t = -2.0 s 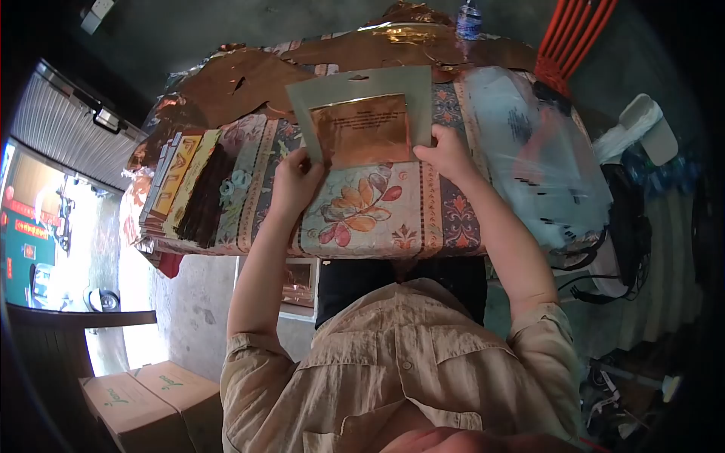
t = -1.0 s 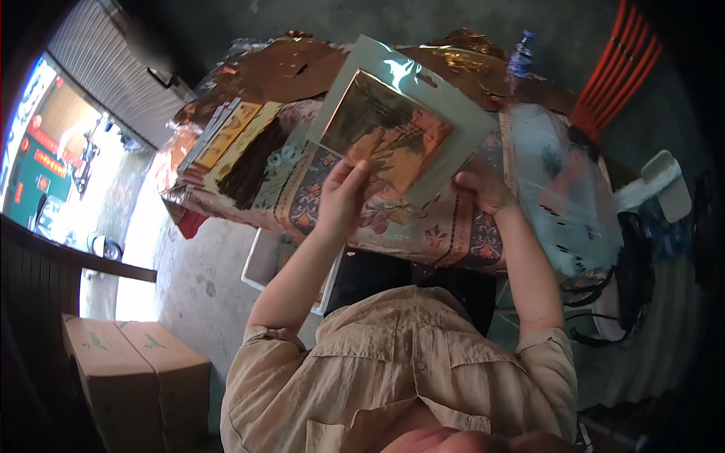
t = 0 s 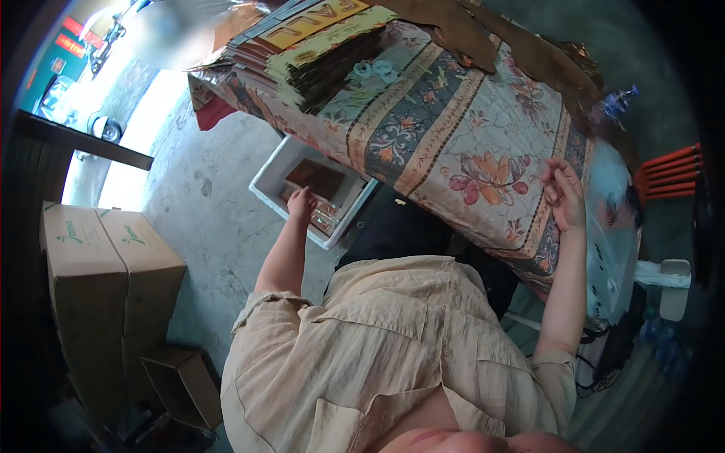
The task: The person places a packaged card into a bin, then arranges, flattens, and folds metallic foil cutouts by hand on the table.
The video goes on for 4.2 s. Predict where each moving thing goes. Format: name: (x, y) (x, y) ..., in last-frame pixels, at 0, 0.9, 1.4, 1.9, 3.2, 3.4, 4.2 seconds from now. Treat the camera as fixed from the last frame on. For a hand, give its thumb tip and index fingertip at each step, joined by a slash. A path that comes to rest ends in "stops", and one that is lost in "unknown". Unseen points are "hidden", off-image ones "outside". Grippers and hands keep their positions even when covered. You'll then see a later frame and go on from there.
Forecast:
copper foil letter A: (499, 1) (499, 1) (499, 1) (499, 1) (499, 1) outside outside
left hand: (307, 185)/(308, 186) (436, 228)/(452, 227) (613, 296)/(645, 303) (608, 305)/(647, 309) (479, 70)/(477, 66) (472, 56)/(465, 52) (468, 45)/(463, 31)

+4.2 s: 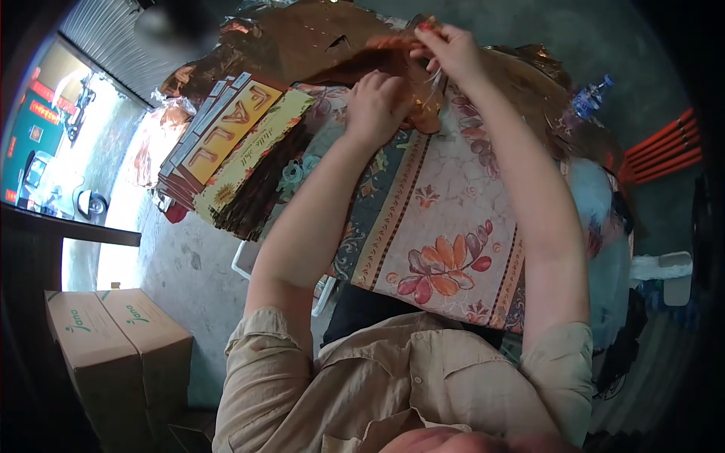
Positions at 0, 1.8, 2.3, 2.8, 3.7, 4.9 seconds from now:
copper foil letter A: (346, 48) (462, 121) (494, 187) (467, 194) (449, 192) (459, 219)
copper foil leaf-shaped cutout: hidden hidden (548, 83) (548, 83) (548, 83) (500, 71)
left hand: (406, 101)/(397, 84) (343, 54)/(338, 38) (448, 169)/(450, 151) (400, 192)/(420, 159) (411, 98)/(417, 93) (448, 189)/(456, 164)
right hand: (419, 31)/(415, 35) (611, 252)/(604, 241) (562, 320)/(555, 304) (535, 269)/(533, 241) (479, 262)/(480, 226) (448, 68)/(448, 69)

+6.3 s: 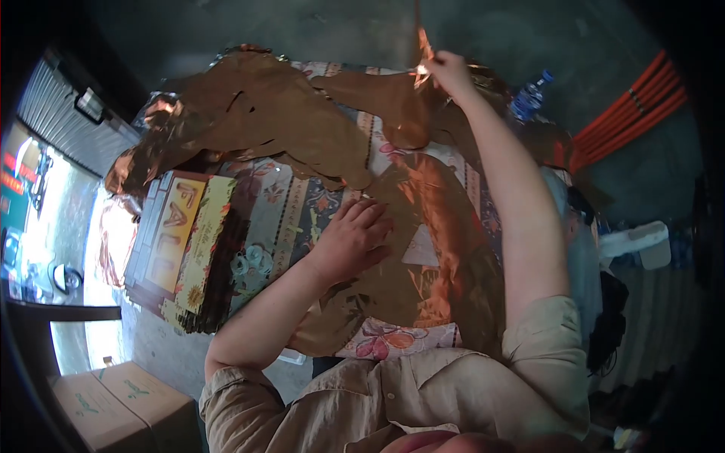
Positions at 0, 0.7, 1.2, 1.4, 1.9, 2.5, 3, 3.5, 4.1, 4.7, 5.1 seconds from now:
copper foil leaf-shaped cutout: (413, 102) (519, 100) (554, 55) (491, 148) (428, 261) (416, 254) stops
left hand: (386, 251)/(390, 224) (385, 251)/(393, 222) (385, 250)/(393, 223) (386, 251)/(392, 225) (386, 257)/(392, 229) (368, 263)/(373, 234) (357, 269)/(365, 242) (357, 266)/(363, 239) (395, 233)/(398, 220) (399, 241)/(398, 225) (398, 239)/(401, 220)
right hand: (419, 60)/(424, 67) (565, 9)/(562, 12) (584, 70)/(571, 57) (498, 228)/(491, 215) (471, 332)/(457, 330) (398, 310)/(399, 272) (393, 308)/(393, 270) (390, 309)/(390, 272) (390, 309)/(390, 272) (402, 325)/(401, 302) (497, 216)/(501, 211)

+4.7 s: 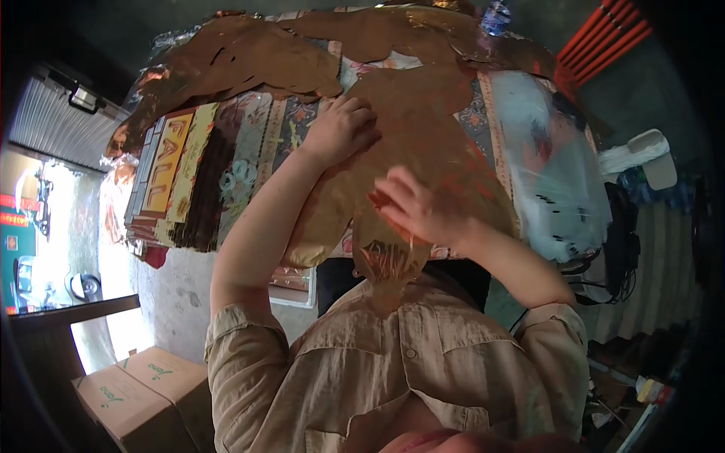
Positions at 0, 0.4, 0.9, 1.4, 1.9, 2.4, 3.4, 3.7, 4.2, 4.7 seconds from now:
long-armed copper foil letter: (510, 54) (510, 54) (510, 54) (511, 50) (514, 52) (515, 52) (513, 53) (488, 56) (567, 45) (618, 56)
right hand: (388, 215)/(382, 188) (470, 100)/(475, 99) (461, 47)/(469, 52) (471, 39)/(466, 29) (473, 40)/(487, 41) (468, 46)/(474, 46) (473, 56)/(477, 30) (492, 40)/(498, 44) (609, 37)/(602, 37) unknown

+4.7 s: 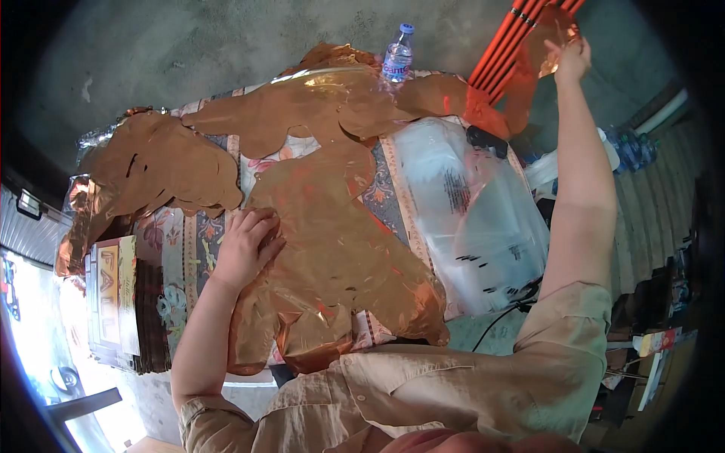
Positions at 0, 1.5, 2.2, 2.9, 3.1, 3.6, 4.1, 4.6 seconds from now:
long-armed copper foil letter: (535, 62) (541, 58) (338, 83) (345, 91) (346, 93) (315, 89) (312, 250) (322, 266)
right hand: (576, 36)/(577, 30) (598, 36)/(593, 30) outside outside outside outside (395, 315)/(357, 305) (391, 342)/(366, 325)

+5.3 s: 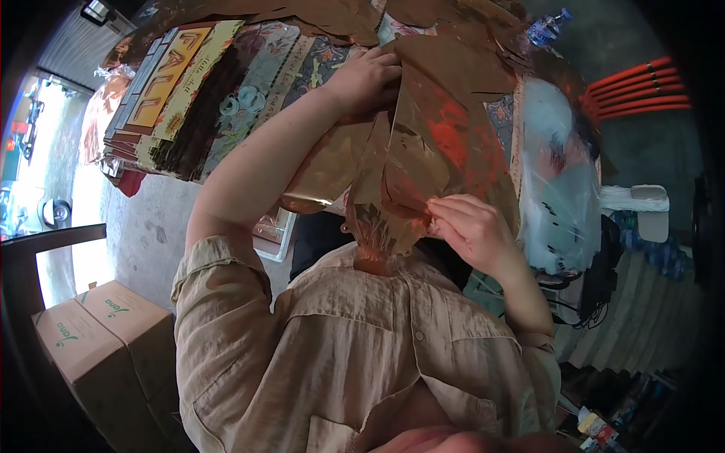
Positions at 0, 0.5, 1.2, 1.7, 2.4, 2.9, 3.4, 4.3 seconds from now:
long-armed copper foil letter: (436, 130) (435, 128) (433, 131) (441, 129) (530, 88) (540, 123) (545, 113) (558, 84)
right hand: (436, 225)/(433, 208) (439, 209)/(443, 202) (442, 201)/(444, 197) (477, 170)/(473, 168) (666, 170)/(662, 162) (619, 265)/(616, 254) (543, 230)/(559, 213) (598, 71)/(585, 60)

